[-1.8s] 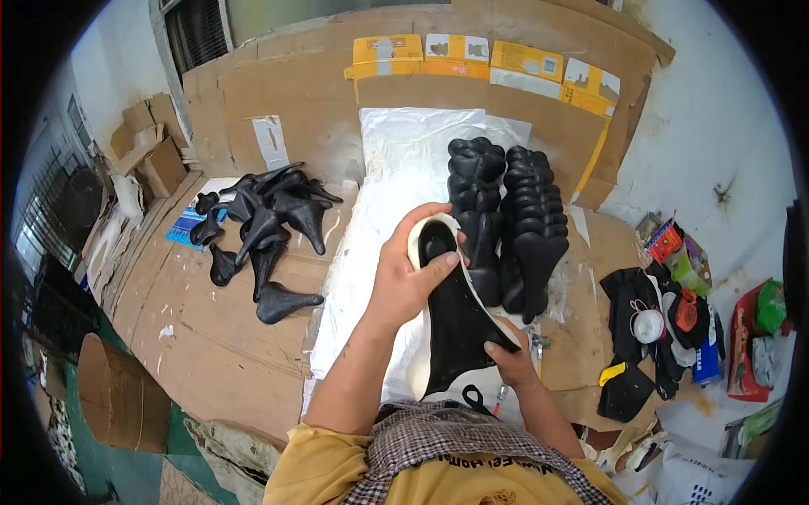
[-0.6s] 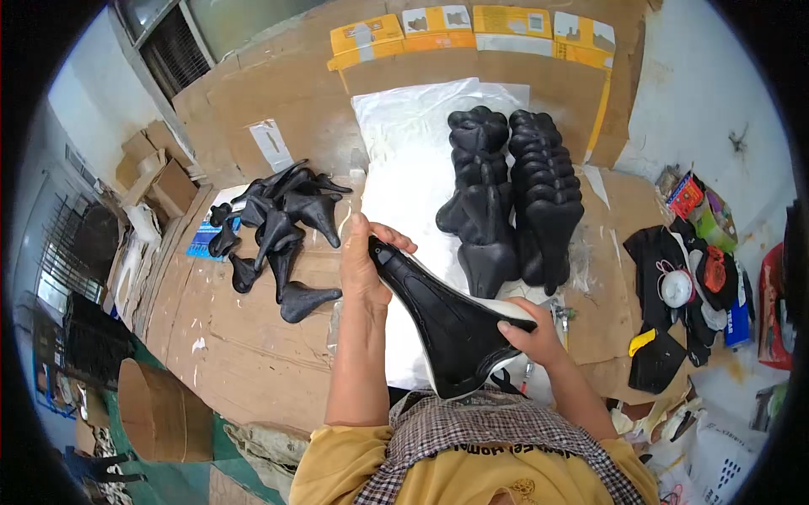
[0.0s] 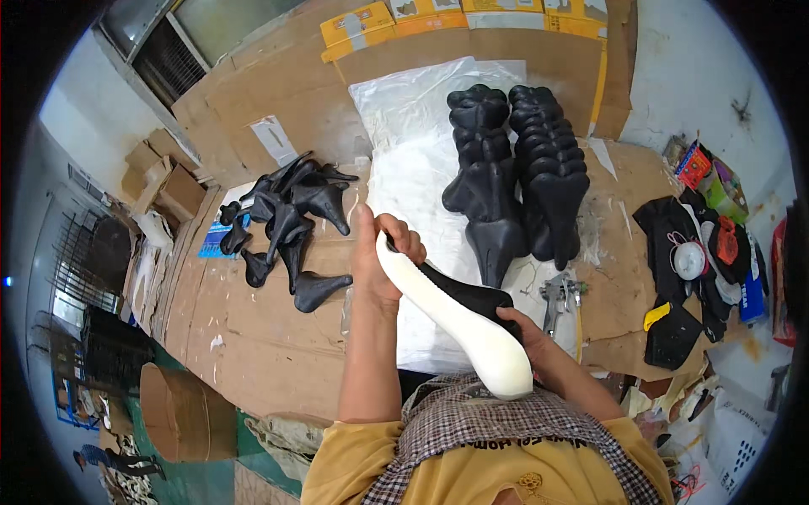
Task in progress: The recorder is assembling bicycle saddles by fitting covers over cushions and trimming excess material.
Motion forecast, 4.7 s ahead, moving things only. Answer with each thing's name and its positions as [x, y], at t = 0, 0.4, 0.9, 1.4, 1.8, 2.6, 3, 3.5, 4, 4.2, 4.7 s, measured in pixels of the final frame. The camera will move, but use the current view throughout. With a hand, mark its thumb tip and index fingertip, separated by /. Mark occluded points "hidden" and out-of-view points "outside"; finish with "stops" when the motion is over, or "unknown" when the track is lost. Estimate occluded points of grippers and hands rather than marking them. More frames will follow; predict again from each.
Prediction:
white foam saddle cushion with black base: [458, 316] [469, 310] [480, 304] [497, 319] [521, 331] [518, 306] [509, 313] [515, 307] [495, 306] [501, 317] [522, 305]
yellow utility knife: [657, 314] [657, 314] [657, 314] [657, 314] [657, 314] [656, 312] [665, 308] [616, 270] [588, 271] [592, 264] [590, 264]
left hand: [354, 208]/[392, 240] [376, 216]/[426, 205] [478, 246]/[454, 208] [520, 306]/[528, 259] [543, 317]/[545, 274] [517, 254]/[520, 245] [509, 262]/[514, 267] [523, 272]/[519, 261] [503, 261]/[501, 256] [511, 275]/[510, 276] [541, 274]/[536, 259]
right hand: [498, 310]/[475, 318] [514, 301]/[489, 305] [516, 315]/[500, 310] [558, 300]/[565, 273] [582, 297]/[586, 280] [652, 308]/[672, 309] [659, 314]/[669, 314] [618, 286]/[618, 255] [596, 296]/[591, 256] [599, 296]/[595, 262] [603, 279]/[607, 245]

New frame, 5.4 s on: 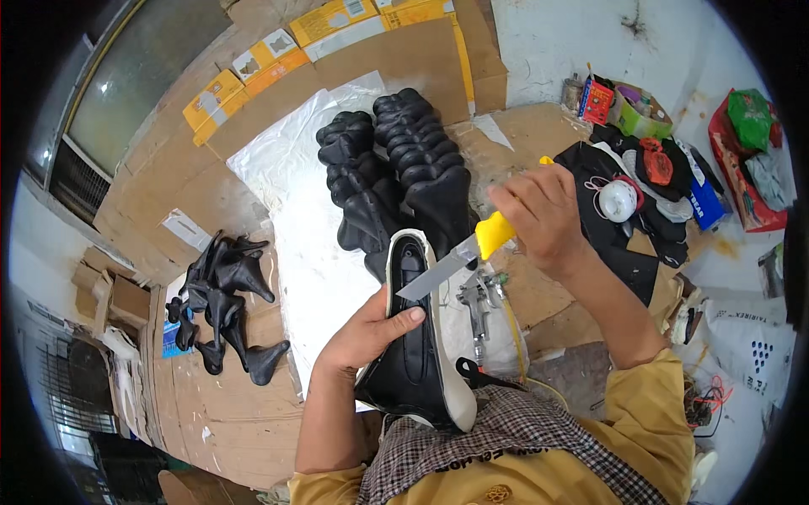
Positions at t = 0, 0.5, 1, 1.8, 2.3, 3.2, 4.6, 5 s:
white foam saddle cushion with black base: [417, 338] [418, 339] [419, 339] [395, 323] [359, 324] [363, 319] [391, 284] [396, 293]
yellow utility knife: [487, 236] [484, 233] [492, 218] [526, 171] [453, 266] [457, 258] [432, 247] [448, 257]
left hand: [424, 313]/[423, 279] [424, 315]/[424, 281] [428, 316]/[427, 283] [393, 293]/[399, 267] [388, 318]/[386, 276] [387, 309]/[381, 266] [390, 271]/[379, 240] [391, 270]/[382, 247]
right hand: [507, 219]/[492, 193] [500, 204]/[491, 184] [505, 196]/[496, 176] [524, 197]/[518, 163] [474, 287]/[447, 255] [488, 275]/[463, 241] [447, 278]/[444, 246] [462, 281]/[465, 255]

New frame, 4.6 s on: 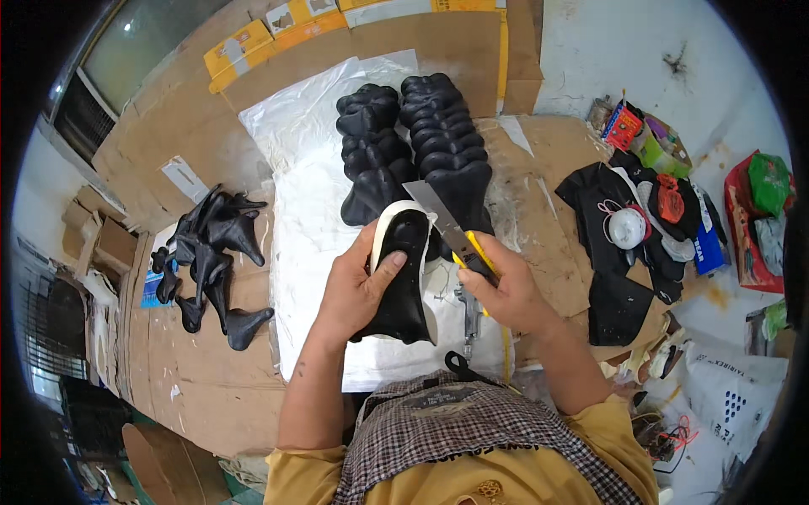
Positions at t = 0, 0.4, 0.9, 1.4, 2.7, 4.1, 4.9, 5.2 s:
white foam saddle cushion with black base: [402, 271] [404, 281] [424, 285] [396, 273] [401, 295] [407, 286] [379, 278] [398, 283]
yellow utility knife: [463, 242] [472, 255] [469, 227] [522, 258] [496, 255] [460, 262] [539, 265] [478, 273]
left hand: [404, 258]/[397, 223] [403, 256]/[397, 230] [426, 271]/[414, 238] [398, 265]/[383, 229] [411, 292]/[401, 247] [406, 278]/[394, 240] [384, 288]/[369, 241] [396, 296]/[390, 249]
right hand: [462, 275]/[463, 241] [474, 280]/[481, 254] [458, 241]/[476, 231] [502, 280]/[514, 269] [507, 260]/[509, 241] [453, 268]/[461, 244] [510, 270]/[515, 267] [450, 270]/[447, 270]

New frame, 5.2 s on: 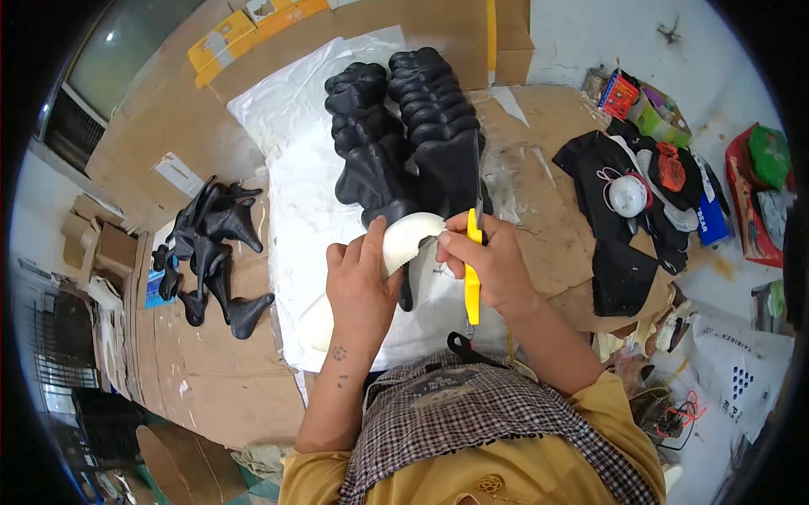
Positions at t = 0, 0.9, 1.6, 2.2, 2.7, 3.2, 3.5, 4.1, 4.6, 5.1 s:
white foam saddle cushion with black base: [392, 255] [382, 266] [403, 274] [422, 309] [412, 317] [409, 313] [406, 310] [391, 298] [399, 299] [397, 264]
yellow utility knife: [474, 240] [496, 242] [565, 283] [514, 281] [484, 292] [484, 284] [492, 280] [491, 255] [426, 270] [403, 277]
left hand: [391, 270]/[382, 220] [380, 265]/[363, 233] [396, 280]/[393, 244] [434, 310]/[438, 282] [427, 316]/[437, 284] [427, 314]/[432, 282] [423, 311]/[428, 280] [408, 297]/[407, 270] [414, 288]/[414, 265] [403, 272]/[384, 245]
right hand: [443, 238]/[441, 239] [481, 234]/[482, 233] [547, 279]/[555, 283] [510, 290]/[510, 274] [503, 297]/[494, 279] [506, 293]/[501, 277] [516, 288]/[513, 276] [516, 271]/[513, 257] [452, 268]/[455, 256] [424, 250]/[428, 246]

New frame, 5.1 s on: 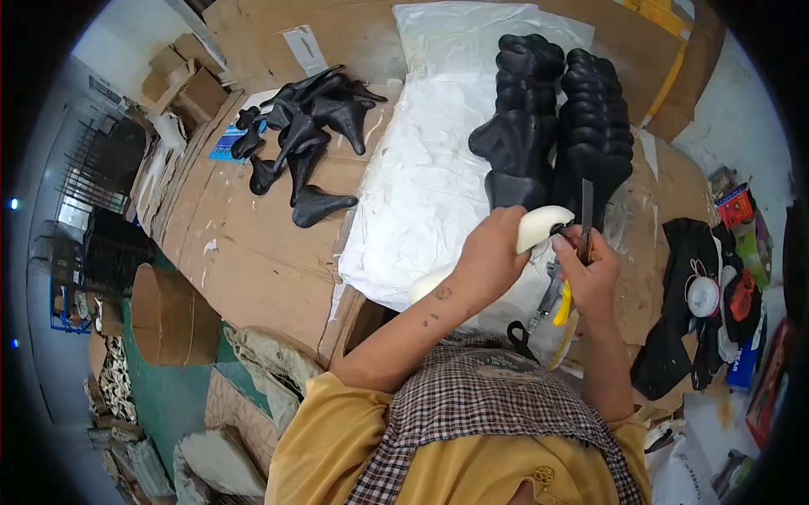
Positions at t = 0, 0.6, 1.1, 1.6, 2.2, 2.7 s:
white foam saddle cushion with black base: [525, 237] [495, 238] [466, 244] [433, 264] [401, 265] [401, 276]
yellow utility knife: [580, 259] [584, 293] [599, 331] [619, 347] [640, 338] [640, 338]
metal spray gun: [552, 284] [552, 284] [552, 284] [552, 284] [571, 272] [589, 305]
left hand: [525, 247]/[523, 213] [499, 244]/[491, 217] [485, 236]/[470, 209] [456, 227]/[429, 215] [427, 235]/[406, 208] [431, 254]/[415, 228]
right hand: [560, 240]/[563, 238] [593, 255]/[595, 261] [592, 310]/[590, 307] [625, 317]/[633, 313] [537, 297]/[560, 273] [556, 327]/[574, 296]

